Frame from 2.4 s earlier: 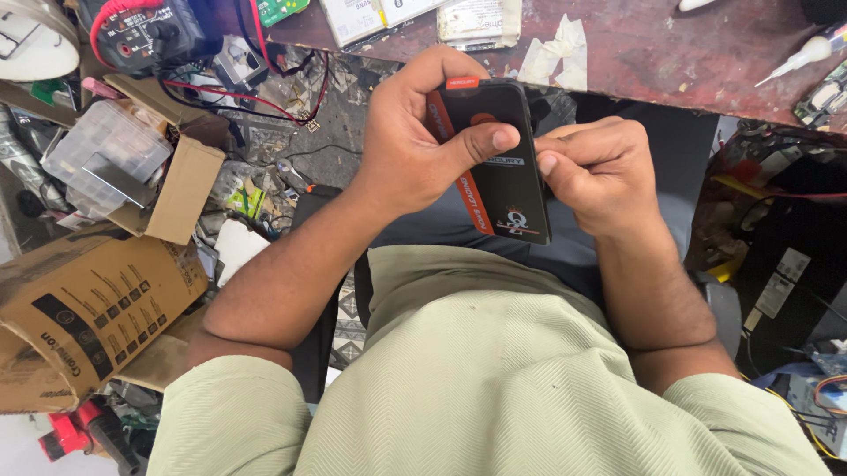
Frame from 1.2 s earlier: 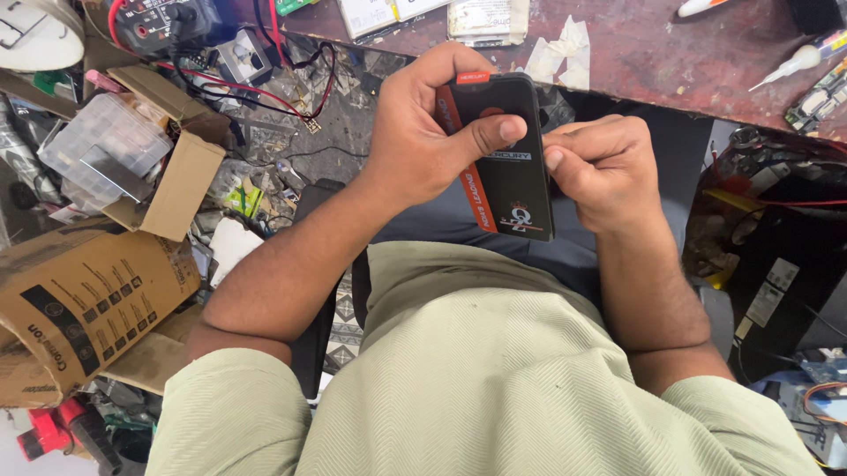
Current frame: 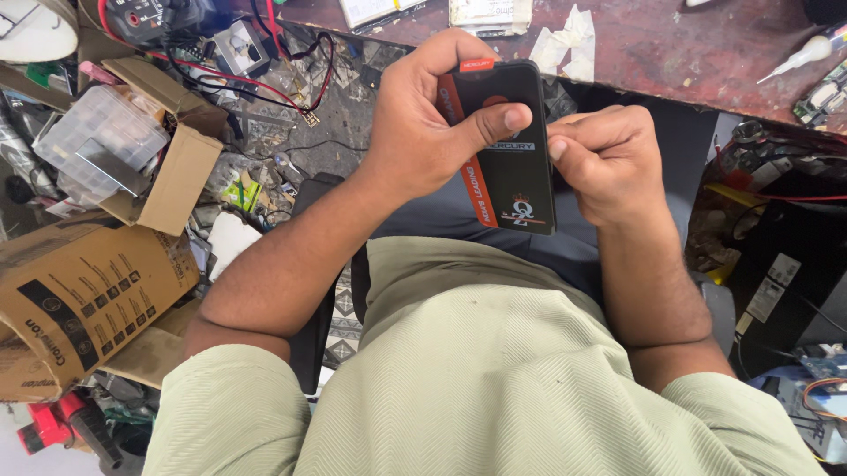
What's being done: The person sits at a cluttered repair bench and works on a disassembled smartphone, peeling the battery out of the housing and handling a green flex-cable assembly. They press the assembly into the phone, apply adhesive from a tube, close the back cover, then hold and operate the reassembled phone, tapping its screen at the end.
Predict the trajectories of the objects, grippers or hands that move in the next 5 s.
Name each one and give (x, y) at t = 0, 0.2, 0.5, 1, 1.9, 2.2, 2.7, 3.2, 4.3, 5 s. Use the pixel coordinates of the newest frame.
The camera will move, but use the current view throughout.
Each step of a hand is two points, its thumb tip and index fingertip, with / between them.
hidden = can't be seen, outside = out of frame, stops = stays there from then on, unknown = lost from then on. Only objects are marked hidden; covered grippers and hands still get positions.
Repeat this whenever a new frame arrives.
black vivo smartphone with orange-striped screen film: (500, 147) (500, 147) (499, 147) (497, 138) (515, 132) (512, 127) (601, 78) (597, 74) outside outside
left hand: (525, 118)/(496, 92) (525, 118)/(496, 92) (525, 117)/(498, 89) (520, 103)/(490, 79) (500, 77)/(502, 65) (451, 26)/(490, 34) (568, 195)/(553, 57) (558, 189)/(544, 73) outside outside
right hand: (553, 141)/(539, 134) (554, 143)/(537, 135) (554, 143)/(538, 135) (554, 145)/(529, 125) (528, 159)/(533, 117) (535, 152)/(534, 110) (630, 67)/(603, 59) (628, 75)/(595, 61) outside outside

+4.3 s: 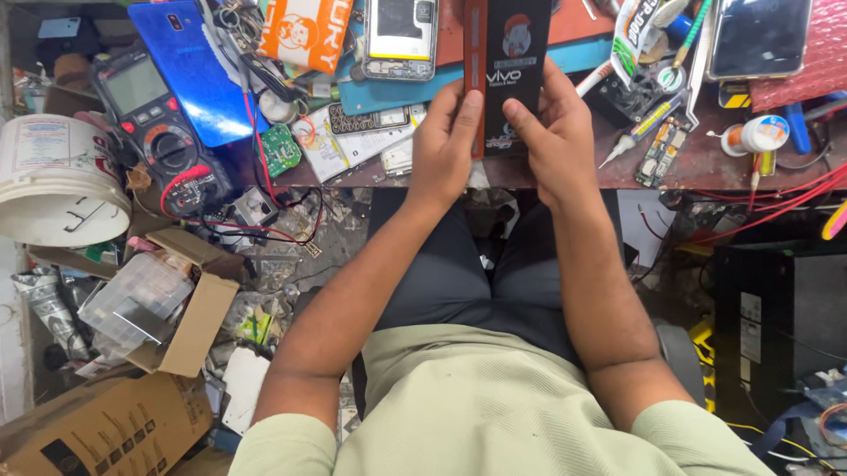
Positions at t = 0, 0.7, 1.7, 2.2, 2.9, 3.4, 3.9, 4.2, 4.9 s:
black vivo smartphone with orange-striped screen film: (504, 69) (471, 93) (491, 94) (498, 94) (500, 95) (487, 97) (497, 95) stops
left hand: (478, 96)/(488, 82) (462, 119)/(467, 99) (490, 130)/(486, 89) (494, 128)/(491, 92) (498, 130)/(491, 95) (488, 130)/(485, 96) (494, 128)/(490, 92) stops
right hand: (502, 106)/(520, 48) (499, 130)/(522, 74) (517, 124)/(533, 78) (523, 122)/(539, 74) (525, 123)/(543, 77) (515, 128)/(533, 81) (523, 124)/(540, 78) stops

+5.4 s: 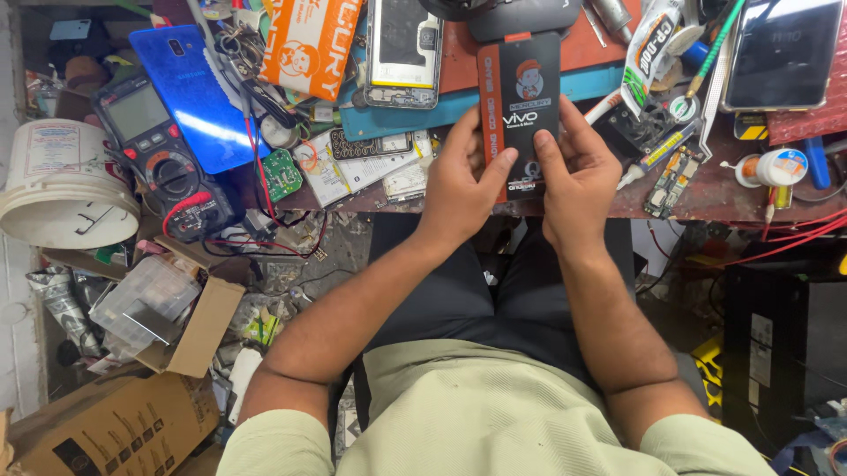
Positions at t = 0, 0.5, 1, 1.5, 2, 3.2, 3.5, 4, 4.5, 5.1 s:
black vivo smartphone with orange-striped screen film: (519, 115) (504, 111) (499, 107) (501, 106) (509, 107) (515, 109) (510, 105) stops
left hand: (510, 154)/(491, 101) (492, 144)/(473, 91) (491, 140)/(477, 94) (494, 138)/(474, 88) (495, 140)/(478, 86) (496, 127)/(514, 112) (492, 123)/(511, 108) (452, 106)/(502, 97) (450, 106)/(513, 100) (462, 110)/(515, 100)
right hand: (538, 135)/(558, 93) (513, 136)/(562, 68) (508, 132)/(546, 72) (513, 128)/(546, 76) (519, 131)/(562, 80) (525, 136)/(552, 84) (524, 139)/(533, 95) (539, 137)/(553, 94) (503, 190)/(566, 113) (504, 186)/(583, 102)

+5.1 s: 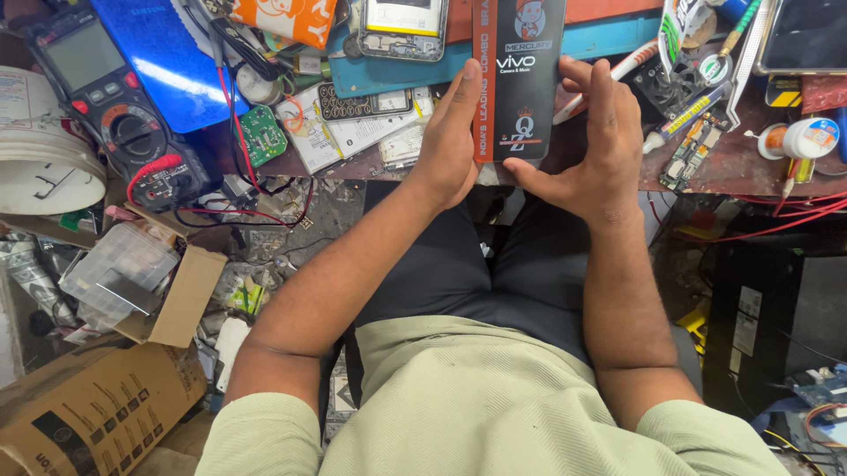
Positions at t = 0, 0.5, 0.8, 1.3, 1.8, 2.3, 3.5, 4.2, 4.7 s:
black vivo smartphone with orange-striped screen film: (516, 62) (514, 55) (519, 51) (518, 51) (523, 54) (524, 53) (532, 63) stops
left hand: (466, 65)/(524, 56) (453, 60)/(536, 52) (449, 56)/(530, 51) (462, 62)/(520, 54) (461, 59)/(528, 59) (459, 57)/(529, 60) (468, 61)/(536, 72) stops
right hand: (508, 153)/(607, 58) (509, 147)/(610, 54) (517, 144)/(606, 51) (497, 166)/(580, 55) (497, 164)/(565, 70) (506, 160)/(570, 65) (521, 151)/(579, 59) stops

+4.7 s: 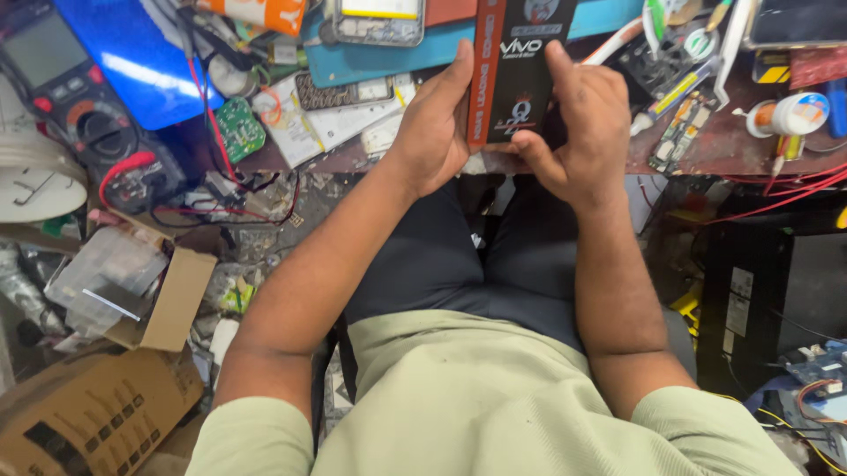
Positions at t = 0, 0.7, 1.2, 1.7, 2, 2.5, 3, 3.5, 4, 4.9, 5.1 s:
black vivo smartphone with orange-striped screen film: (520, 48) (518, 46) (494, 46) (441, 22) (438, 20) (449, 25) (445, 20) (443, 22) (442, 23) (447, 22) (451, 22)
left hand: (455, 45)/(523, 56) (453, 44)/(518, 56) (437, 53)/(482, 47) (372, 29)/(414, 32) (372, 29)/(409, 25) (389, 29)/(434, 23) (380, 24)/(426, 29) (374, 24)/(425, 11) (372, 22)/(421, 19) (383, 20)/(434, 23) (397, 37)/(441, 30)
right hand: (506, 135)/(558, 42) (502, 135)/(550, 46) (484, 143)/(529, 51) (452, 131)/(496, 32) (453, 130)/(499, 33) (457, 133)/(494, 39) (453, 128)/(496, 32) (454, 125)/(501, 22) (455, 122)/(504, 16) (456, 122)/(498, 23) (459, 126)/(503, 30)

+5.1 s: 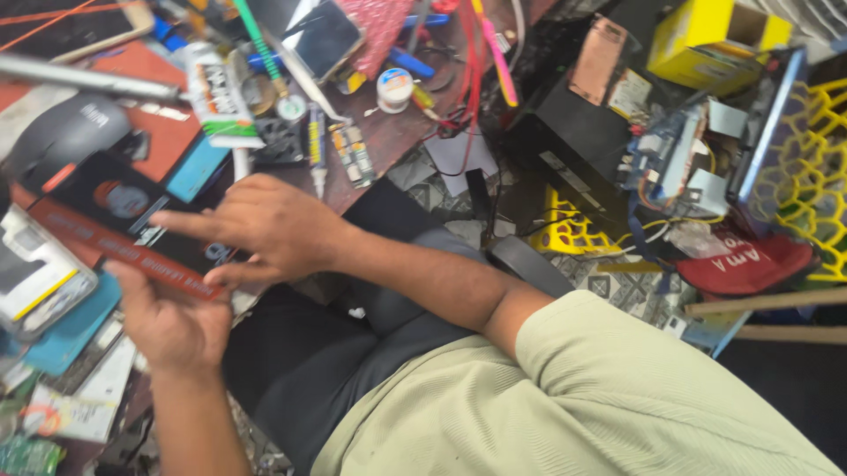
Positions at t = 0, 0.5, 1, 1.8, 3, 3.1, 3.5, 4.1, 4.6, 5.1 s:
black vivo smartphone with orange-striped screen film: (135, 230) (197, 204) (200, 203) (125, 242) (119, 240) (118, 241) (122, 241) (127, 239) (178, 219) (204, 194)
left hand: (115, 268)/(152, 227) (153, 239)/(210, 199) (155, 242)/(215, 197) (91, 285)/(129, 230) (86, 288)/(120, 230) (86, 287)/(120, 229) (85, 284)/(121, 232) (88, 283)/(127, 230) (149, 256)/(190, 215) (158, 236)/(218, 194)
right hand: (209, 286)/(161, 212) (259, 284)/(207, 189) (251, 253)/(233, 181) (229, 287)/(158, 252) (222, 293)/(158, 251) (221, 295)/(156, 254) (218, 298)/(162, 254) (207, 300)/(162, 255) (241, 270)/(210, 213) (257, 228)/(238, 184)

